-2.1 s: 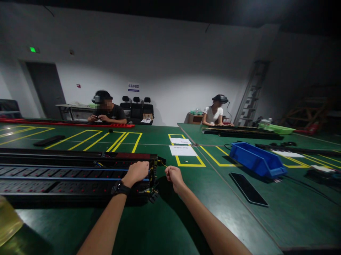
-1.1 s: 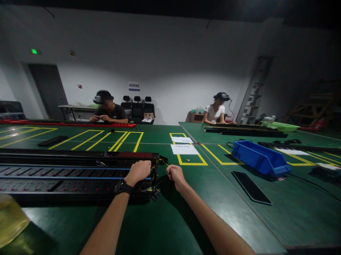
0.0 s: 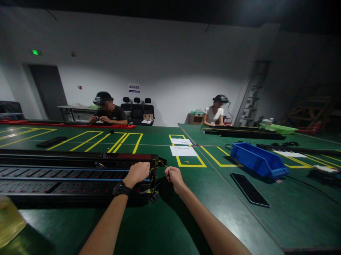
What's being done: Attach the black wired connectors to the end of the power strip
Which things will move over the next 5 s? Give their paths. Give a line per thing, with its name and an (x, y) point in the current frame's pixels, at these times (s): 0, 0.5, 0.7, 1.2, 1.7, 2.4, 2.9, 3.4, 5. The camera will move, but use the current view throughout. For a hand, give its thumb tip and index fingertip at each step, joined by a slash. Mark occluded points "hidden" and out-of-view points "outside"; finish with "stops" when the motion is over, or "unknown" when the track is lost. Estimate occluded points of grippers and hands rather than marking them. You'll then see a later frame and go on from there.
small black wired connector: (154, 197) (154, 197) (154, 197) (156, 193) (172, 181) (188, 173) (198, 168) stops
left hand: (148, 166)/(148, 171) (148, 166)/(148, 171) (147, 167)/(149, 171) (147, 166)/(148, 171) (148, 166)/(148, 171) (147, 166)/(148, 171) (147, 166)/(149, 170) (148, 166)/(148, 170) (151, 175)/(152, 175)
right hand: (169, 174)/(166, 173) (168, 175)/(166, 175) (170, 180)/(166, 179) (160, 184)/(158, 181) (174, 175)/(175, 178) (185, 164)/(185, 167) (158, 194)/(152, 188) (155, 192)/(148, 191) (155, 183)/(152, 176)

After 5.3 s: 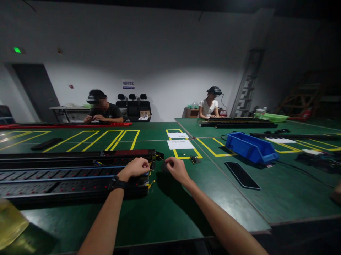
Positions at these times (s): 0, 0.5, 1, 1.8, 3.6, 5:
black box module with wires: (165, 167) hidden hidden hidden hidden (197, 153)
left hand: (149, 169)/(148, 171) (147, 168)/(146, 169) (148, 160)/(146, 163) (172, 172)/(169, 170) (157, 156)/(155, 160) (148, 160)/(147, 161)

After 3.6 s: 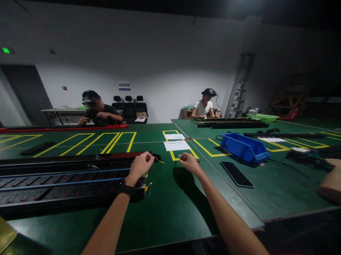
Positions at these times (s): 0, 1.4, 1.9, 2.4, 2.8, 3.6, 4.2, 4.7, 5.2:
black box module with wires: hidden (193, 154) (191, 156) (190, 158) stops
black plastic end connector: (157, 157) (157, 157) (157, 157) (157, 157) (157, 157) (164, 153) (171, 152) stops
left hand: (153, 158)/(151, 162) (145, 163)/(144, 163) (160, 162)/(159, 163) (184, 175)/(181, 172) (176, 199)/(173, 202) (147, 213)/(143, 227) stops

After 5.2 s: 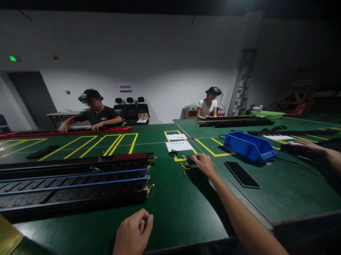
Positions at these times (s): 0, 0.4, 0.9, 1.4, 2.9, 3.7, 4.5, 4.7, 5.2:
left hand: (151, 216)/(147, 230) (151, 216)/(147, 229) (151, 216)/(147, 230) (149, 206)/(148, 215) (142, 183)/(143, 183) (145, 182)/(146, 185) (151, 189)/(151, 187) (149, 190)/(149, 187) (149, 188)/(149, 188)
right hand: (193, 156)/(193, 161) (187, 158)/(188, 164) (179, 173)/(177, 169) (161, 169)/(160, 172) (153, 184)/(152, 183) (152, 186)/(151, 186) (153, 186)/(152, 186) (153, 186)/(152, 186) (177, 160)/(176, 160)

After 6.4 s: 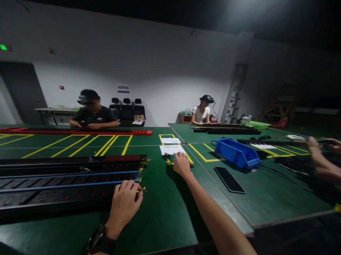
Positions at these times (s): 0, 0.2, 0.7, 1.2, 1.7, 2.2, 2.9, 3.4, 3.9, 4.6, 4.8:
black plastic end connector: (166, 157) (163, 158) (154, 179) (157, 188) (155, 189) (148, 188) stops
right hand: (176, 159)/(176, 154) (163, 161)/(165, 155) (160, 171)/(161, 171) (159, 188)/(160, 183) (160, 196)/(154, 183) (146, 195)/(146, 184) (148, 190)/(149, 189) (149, 190)/(149, 190) (149, 188)/(147, 187) stops

